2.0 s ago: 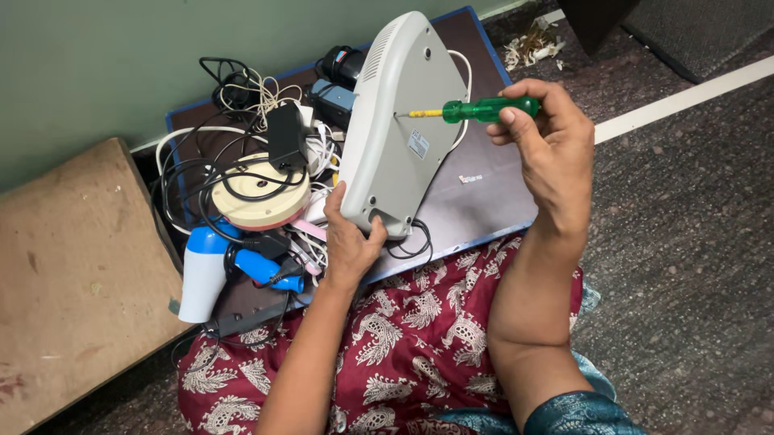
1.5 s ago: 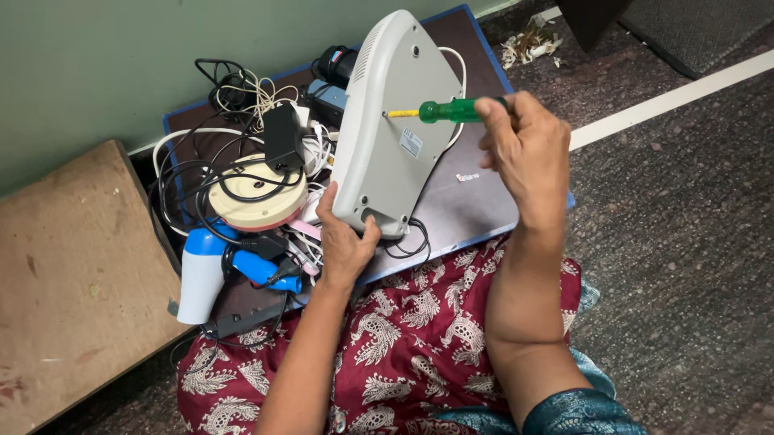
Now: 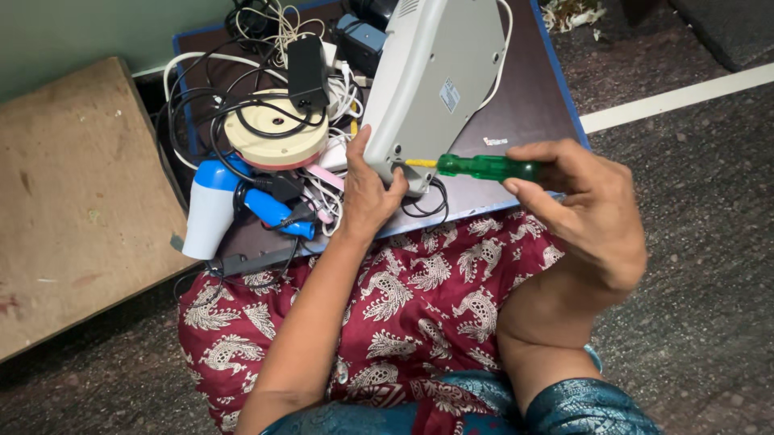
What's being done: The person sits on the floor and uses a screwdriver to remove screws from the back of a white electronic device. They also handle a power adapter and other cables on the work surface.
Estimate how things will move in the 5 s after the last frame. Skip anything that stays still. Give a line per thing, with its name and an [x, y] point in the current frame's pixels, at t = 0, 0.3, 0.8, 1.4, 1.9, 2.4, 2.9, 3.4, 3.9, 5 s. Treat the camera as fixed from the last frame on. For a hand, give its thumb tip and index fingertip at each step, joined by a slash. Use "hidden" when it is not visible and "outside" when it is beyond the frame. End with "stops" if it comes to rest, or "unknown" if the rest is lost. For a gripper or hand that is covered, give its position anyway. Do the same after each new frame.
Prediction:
green-handled screwdriver: [469, 167] [450, 164] [450, 158] [451, 152] [561, 108] [578, 63] [555, 55] [553, 60] [551, 66] [553, 68]
right hand: [510, 180]/[515, 151] [478, 166]/[495, 155] [485, 161]/[500, 156] [486, 142]/[489, 129] [615, 116]/[618, 105] [618, 61]/[625, 55] [591, 52]/[610, 33] [593, 55]/[589, 57] [595, 62]/[590, 64] [602, 60]/[585, 75]

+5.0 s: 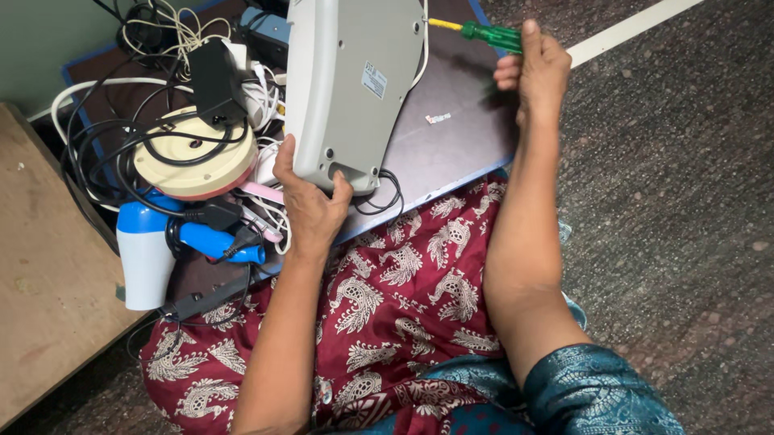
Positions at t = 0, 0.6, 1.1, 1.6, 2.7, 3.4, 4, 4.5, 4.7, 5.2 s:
green-handled screwdriver: [481, 33] [479, 32] [479, 33] [506, 73] [461, 94] [458, 97] [459, 87] [465, 85] [488, 47] [406, 50]
white-grey electronic device: [354, 75] [352, 74] [353, 76] [351, 78] [351, 80] [351, 82] [352, 84] [350, 87] stops
right hand: [527, 15]/[514, 33] [521, 11]/[521, 13] [521, 13]/[514, 23] [553, 47]/[548, 55] [508, 79]/[503, 89] [496, 76]/[496, 81] [500, 63]/[501, 74] [504, 62]/[504, 62] [544, 34]/[536, 41] [451, 46]/[453, 30]

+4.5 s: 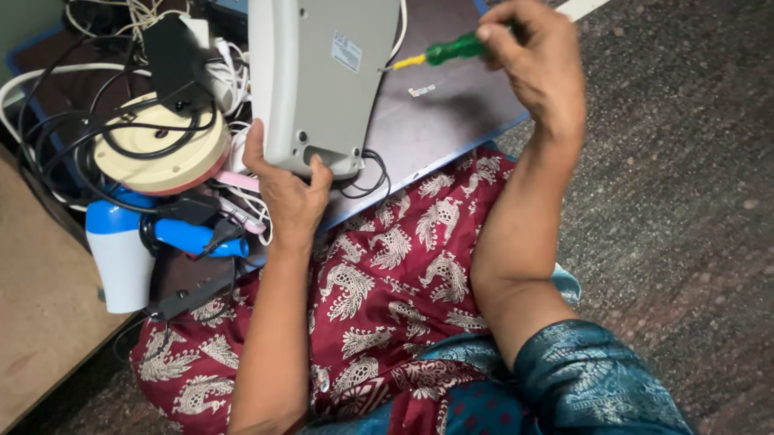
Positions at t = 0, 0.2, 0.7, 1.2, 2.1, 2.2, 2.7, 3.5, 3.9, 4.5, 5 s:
green-handled screwdriver: [447, 51] [471, 6] [378, 14] [385, 12] [375, 33] [373, 29] [374, 32] [372, 39] [448, 73] [351, 136] [348, 147]
white-grey electronic device: [323, 60] [323, 62] [321, 64] [319, 56] [313, 38] [312, 36] [311, 41] [311, 45] [314, 47] [315, 57] [318, 60]
right hand: [489, 22]/[489, 22] outside [428, 7]/outside outside [409, 27]/[406, 30] [409, 26]/[412, 22] [406, 44]/[414, 19] [420, 10]/[417, 15] [483, 61]/[477, 26] [371, 141]/[367, 104] [365, 128]/[394, 122]

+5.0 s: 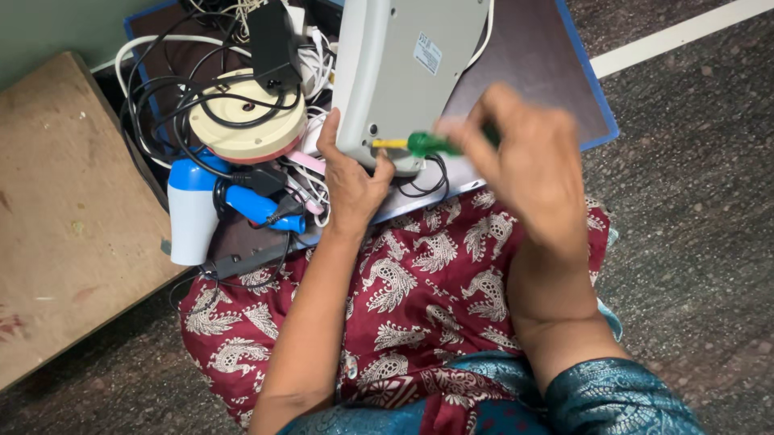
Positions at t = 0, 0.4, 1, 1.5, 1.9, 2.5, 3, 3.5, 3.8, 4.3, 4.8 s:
green-handled screwdriver: [431, 144] [433, 137] [428, 130] [431, 147] [538, 94] [520, 59] [501, 46] [502, 48] [497, 58] [510, 47] [498, 49]
white-grey electronic device: [409, 56] [407, 59] [406, 59] [406, 62] [398, 61] [381, 56] stops
left hand: [384, 154]/[328, 113] [380, 152]/[326, 112] [380, 153]/[326, 111] [378, 152]/[325, 112] [368, 153]/[314, 113] [356, 154]/[300, 121] stops
right hand: [452, 128]/[481, 126] [481, 147]/[487, 117] [456, 151]/[460, 117] [442, 162]/[448, 129] [577, 87]/[581, 69] [558, 52]/[560, 40] [534, 42]/[538, 8] [543, 27]/[553, 42] [534, 25]/[543, 37] [547, 34]/[563, 16] [535, 33]/[554, 32]

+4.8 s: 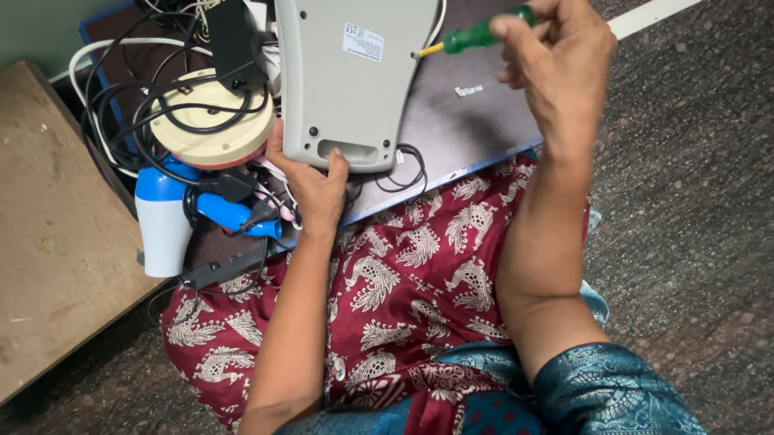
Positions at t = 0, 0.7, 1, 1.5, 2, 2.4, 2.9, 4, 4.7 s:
green-handled screwdriver: [469, 39] [474, 37] [468, 41] [388, 114] [342, 142] [344, 133] [338, 152] [337, 231] [425, 205]
left hand: [335, 153]/[276, 124] [337, 154]/[278, 124] [338, 153]/[280, 124] [343, 153]/[282, 123] [348, 153]/[285, 124] [348, 151]/[287, 125] [351, 153]/[288, 125] [359, 147]/[298, 124] [349, 137]/[302, 115]
right hand: [504, 21]/[523, 19] [522, 14]/[532, 9] [481, 18]/[496, 9] [412, 100]/[417, 73] [361, 147]/[363, 116] [362, 138]/[355, 97] [363, 172]/[334, 136] [333, 196]/[306, 182] [411, 208]/[423, 186]

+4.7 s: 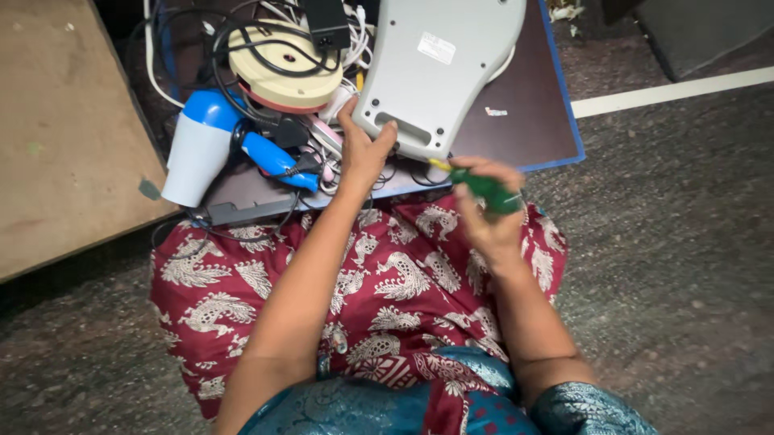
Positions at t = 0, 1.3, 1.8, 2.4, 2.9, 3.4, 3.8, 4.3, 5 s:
green-handled screwdriver: [474, 182] [474, 133] [473, 123] [484, 124] [475, 124] [554, 55] [458, 3] outside outside
white-grey electronic device: [433, 54] [392, 7] [395, 21] [402, 32] [402, 32] [419, 34] [418, 8] outside outside
left hand: [394, 123]/[353, 94] [388, 129]/[381, 79] [386, 141]/[382, 87] [294, 105]/[284, 87] [401, 188]/[402, 134] [407, 157]/[419, 135] [399, 161]/[419, 139] [407, 156]/[425, 130] [412, 150]/[427, 125]
right hand: [457, 185]/[481, 164] [472, 139]/[498, 108] [467, 134]/[482, 105] [500, 136]/[512, 98] [482, 142]/[488, 107] [599, 47]/[614, 29] outside outside outside

